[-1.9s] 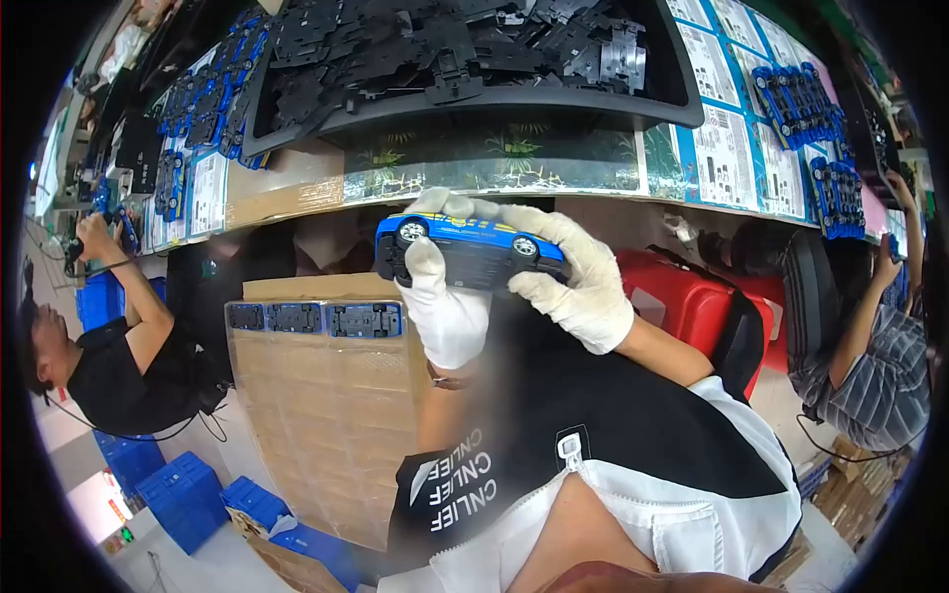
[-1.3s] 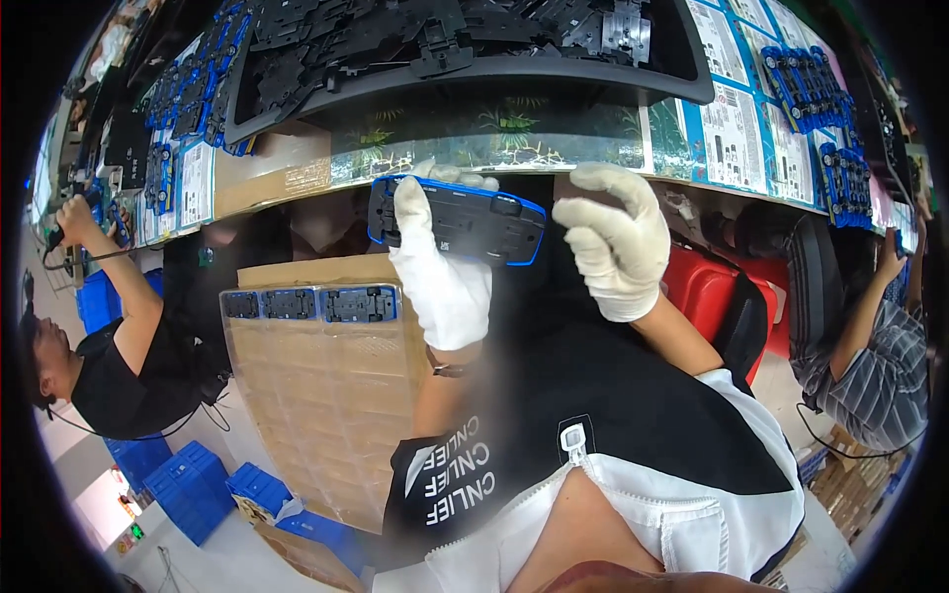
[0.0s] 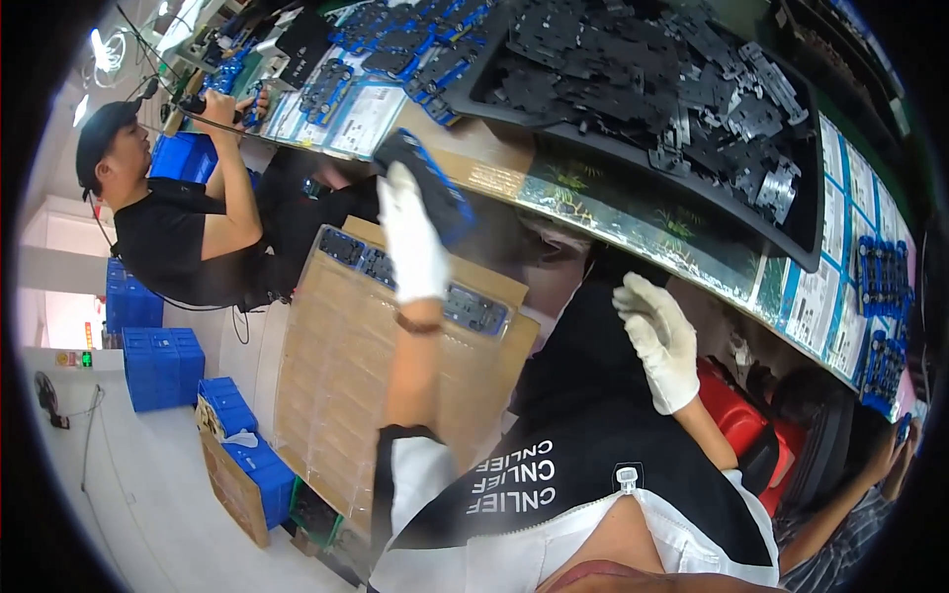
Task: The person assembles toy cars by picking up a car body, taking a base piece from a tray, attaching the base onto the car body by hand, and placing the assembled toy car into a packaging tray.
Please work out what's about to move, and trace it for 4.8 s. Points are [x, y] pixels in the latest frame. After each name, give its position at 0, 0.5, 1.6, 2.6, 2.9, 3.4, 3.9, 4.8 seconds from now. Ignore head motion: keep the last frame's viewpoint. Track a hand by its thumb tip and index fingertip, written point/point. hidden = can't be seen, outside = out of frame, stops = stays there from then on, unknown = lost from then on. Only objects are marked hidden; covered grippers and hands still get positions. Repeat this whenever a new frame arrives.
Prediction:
blue toy car with black base: [426, 185] [310, 103] [341, 89] [341, 89] [341, 89] [341, 89] hidden hidden
blue toy car body: hidden [872, 277] [681, 286] [619, 245] [608, 234] [605, 226] [599, 247] [416, 154]
black base plate: hidden hidden hidden [759, 128] [639, 236] [627, 223] [617, 249] [413, 152]
left hand: [394, 170]/[399, 158] [333, 96]/[324, 105] [660, 284]/[696, 234] [544, 214]/[626, 196] [553, 229]/[620, 189] [616, 233]/[635, 193] [593, 224]/[598, 195] [409, 156]/[395, 144]
right hand: [628, 322]/[628, 280] [798, 341]/[799, 329] [723, 355]/[738, 341] [767, 151]/[761, 115] [646, 276]/[658, 208] [623, 268]/[625, 214] [657, 279]/[651, 237] [640, 283]/[659, 229]

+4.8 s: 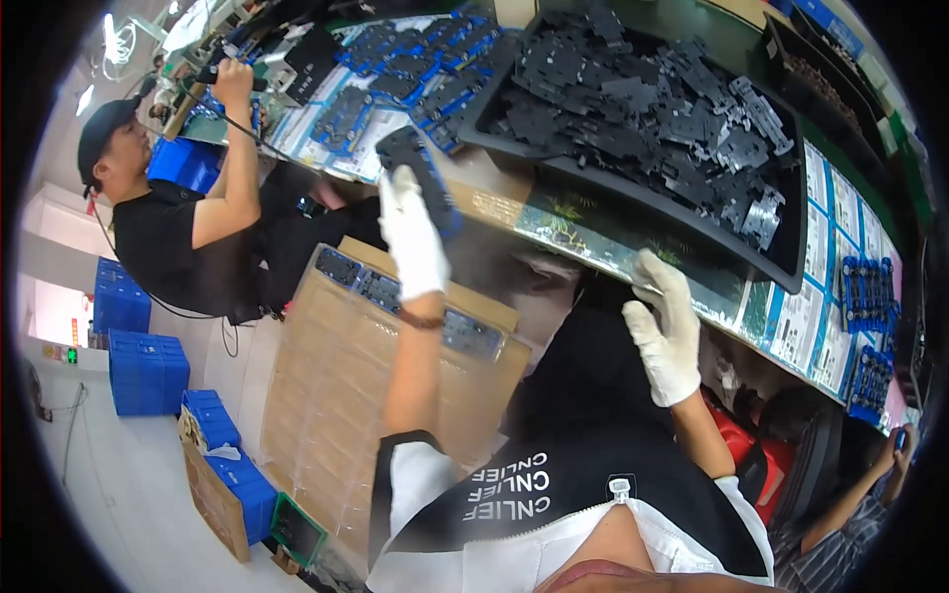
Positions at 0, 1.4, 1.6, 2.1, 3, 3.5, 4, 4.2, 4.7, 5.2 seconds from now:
blue toy car body: hidden [845, 285] [846, 277] [723, 261] [620, 272] [617, 285] [620, 280] [617, 267] [612, 273] [599, 271]
black base plate: hidden hidden hidden hidden hidden hidden [754, 175] [638, 274] [618, 277] [601, 273]
left hand: [413, 182]/[399, 169] [452, 178]/[458, 165] [505, 214]/[517, 207] [650, 248]/[697, 232] [544, 247]/[614, 228] [537, 251]/[613, 239] [544, 260]/[619, 238] [554, 258]/[615, 231] [603, 261]/[604, 237] [580, 249]/[588, 234]
right hand: [629, 307]/[647, 256] [834, 306]/[861, 309] [833, 289]/[859, 293] [726, 316]/[778, 241] [737, 139]/[761, 128] [737, 184]/[707, 173] [738, 215]/[745, 151] [644, 316]/[674, 241] [625, 318]/[646, 249] [632, 300]/[632, 266]

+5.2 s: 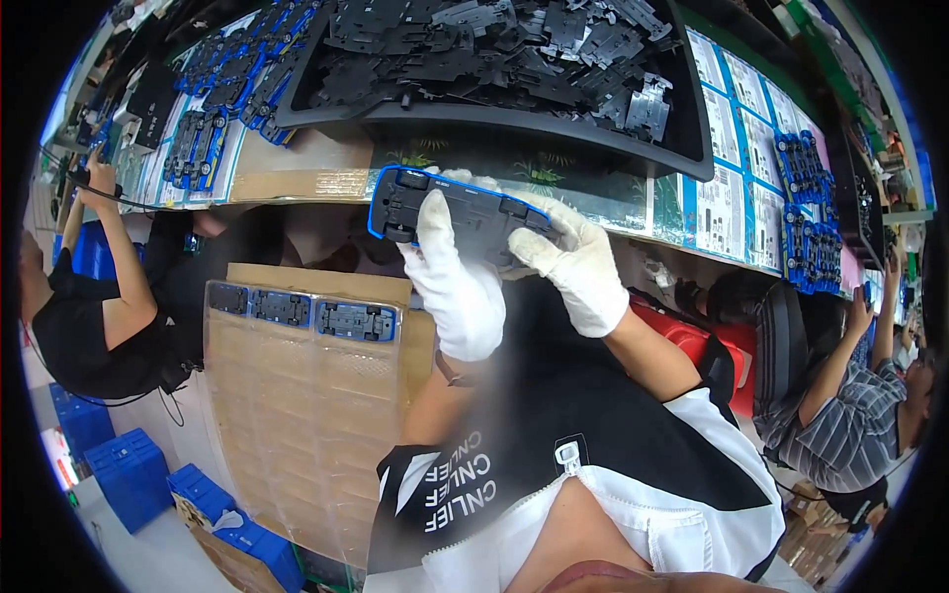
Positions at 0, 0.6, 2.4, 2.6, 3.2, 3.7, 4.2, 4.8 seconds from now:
blue toy car body: [463, 218] [411, 217] hidden hidden hidden hidden hidden hidden
black base plate: [466, 219] [415, 218] hidden hidden hidden hidden hidden hidden
blue toy car body: hidden hidden [792, 166] [784, 167] [779, 152] [678, 120] [506, 186] [499, 209]
left hand: [427, 201]/[440, 180] [415, 241]/[365, 195] [183, 152]/[183, 162] [193, 187]/[197, 175] [335, 190]/[357, 185] [541, 154]/[584, 123] [405, 180]/[476, 139] [396, 203]/[479, 160]
right hand: [510, 239]/[504, 199] [460, 245]/[453, 200] [778, 182]/[801, 184] [773, 178]/[798, 179] [771, 171]/[792, 173] [694, 180]/[719, 125] [568, 23]/[609, 48] [598, 36]/[587, 25]

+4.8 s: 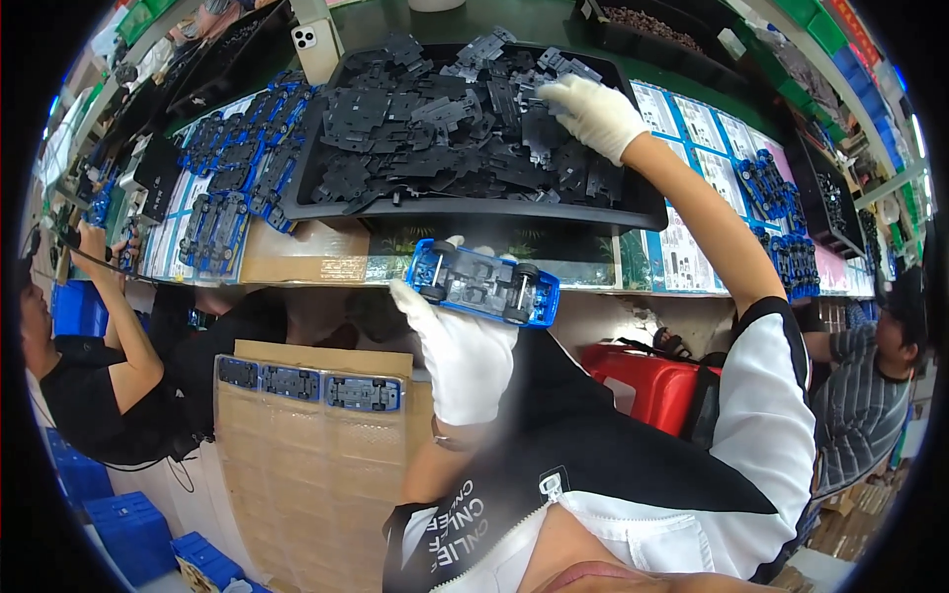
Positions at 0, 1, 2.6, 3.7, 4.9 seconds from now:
blue toy car body: [482, 283] [489, 285] [456, 297] [435, 317] [433, 312]
black base plate: hidden [554, 110] [461, 299] [440, 317] [437, 313]
left hand: [397, 285]/[463, 242] [387, 289]/[468, 244] [434, 282]/[435, 254] [416, 299]/[401, 285] [432, 305]/[383, 282]
right hand: [556, 112]/[546, 103] [557, 132]/[556, 94] [523, 295]/[499, 268] [502, 304]/[482, 280] [496, 306]/[477, 282]

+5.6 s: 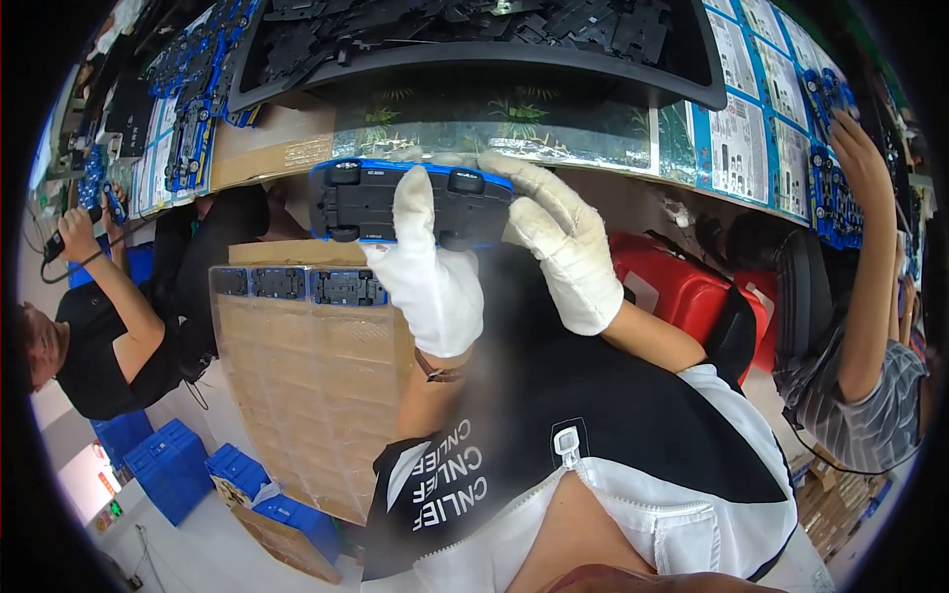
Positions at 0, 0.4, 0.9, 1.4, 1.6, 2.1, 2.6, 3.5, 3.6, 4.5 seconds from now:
blue toy car body: [415, 203] [433, 210] [438, 186] [436, 185] [441, 183] [471, 201] [510, 215] [484, 191] [480, 192] [470, 194]
black base plate: [415, 205] [433, 212] [438, 186] [438, 196] [441, 196] [524, 139] [512, 97] [490, 191] [484, 192] [472, 196]
left hand: [418, 181]/[394, 160] [435, 184]/[412, 168] [362, 209]/[424, 150] [364, 226]/[434, 158] [364, 227]/[434, 161] [450, 178]/[453, 159] [519, 190]/[489, 164] [421, 207]/[467, 156] [418, 212]/[469, 159] [437, 183]/[440, 157]
right hand: [508, 209]/[486, 163] [502, 217]/[489, 177] [455, 237]/[456, 159] [460, 232]/[454, 178] [460, 236]/[460, 176] [530, 204]/[543, 129] [545, 129]/[521, 95] [504, 242]/[503, 187] [498, 240]/[493, 187] [523, 224]/[513, 171]

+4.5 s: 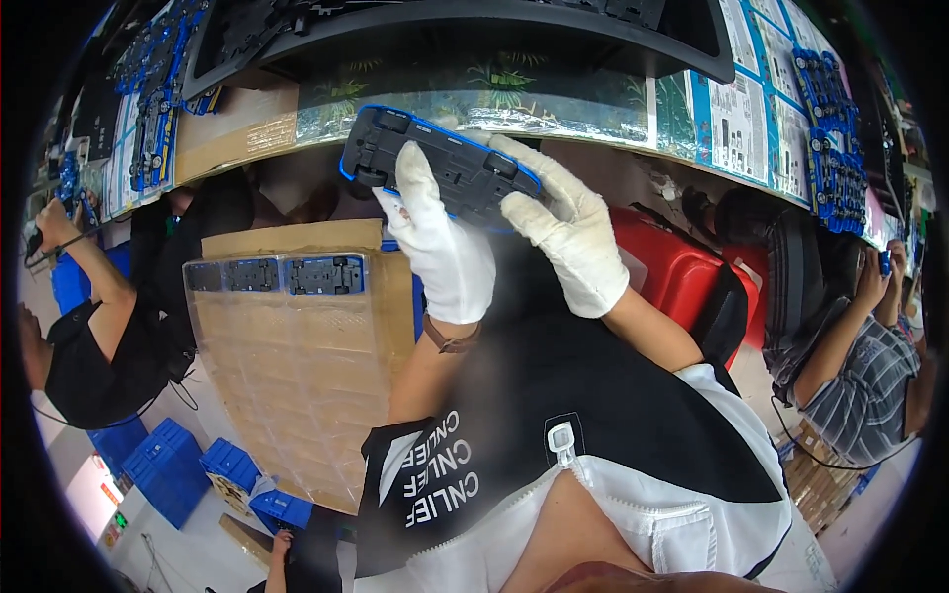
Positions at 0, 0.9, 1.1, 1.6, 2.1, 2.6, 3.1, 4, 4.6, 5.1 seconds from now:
blue toy car body: [445, 169] [248, 202] [134, 204] [135, 126] hidden hidden hidden hidden hidden hidden
black base plate: [448, 172] [240, 205] [129, 205] hidden hidden hidden hidden hidden hidden hidden
blue toy car body: hidden hidden hidden hidden [827, 183] [801, 166] [797, 167] [432, 121] [418, 135] [418, 133]
left hand: [407, 158]/[411, 130] [295, 214]/[227, 187] [124, 213]/[127, 202] [147, 177]/[137, 143] [93, 146]/[97, 136] [240, 107]/[286, 92] [622, 160]/[625, 174] [307, 138]/[404, 70] [303, 140]/[400, 80] [306, 143]/[408, 74]
right hand: [506, 202]/[493, 142] [430, 241]/[431, 158] [506, 187]/[500, 150] [596, 182]/[583, 169] [809, 207]/[844, 215] [785, 183]/[817, 199] [786, 187]/[812, 197] outside outside outside

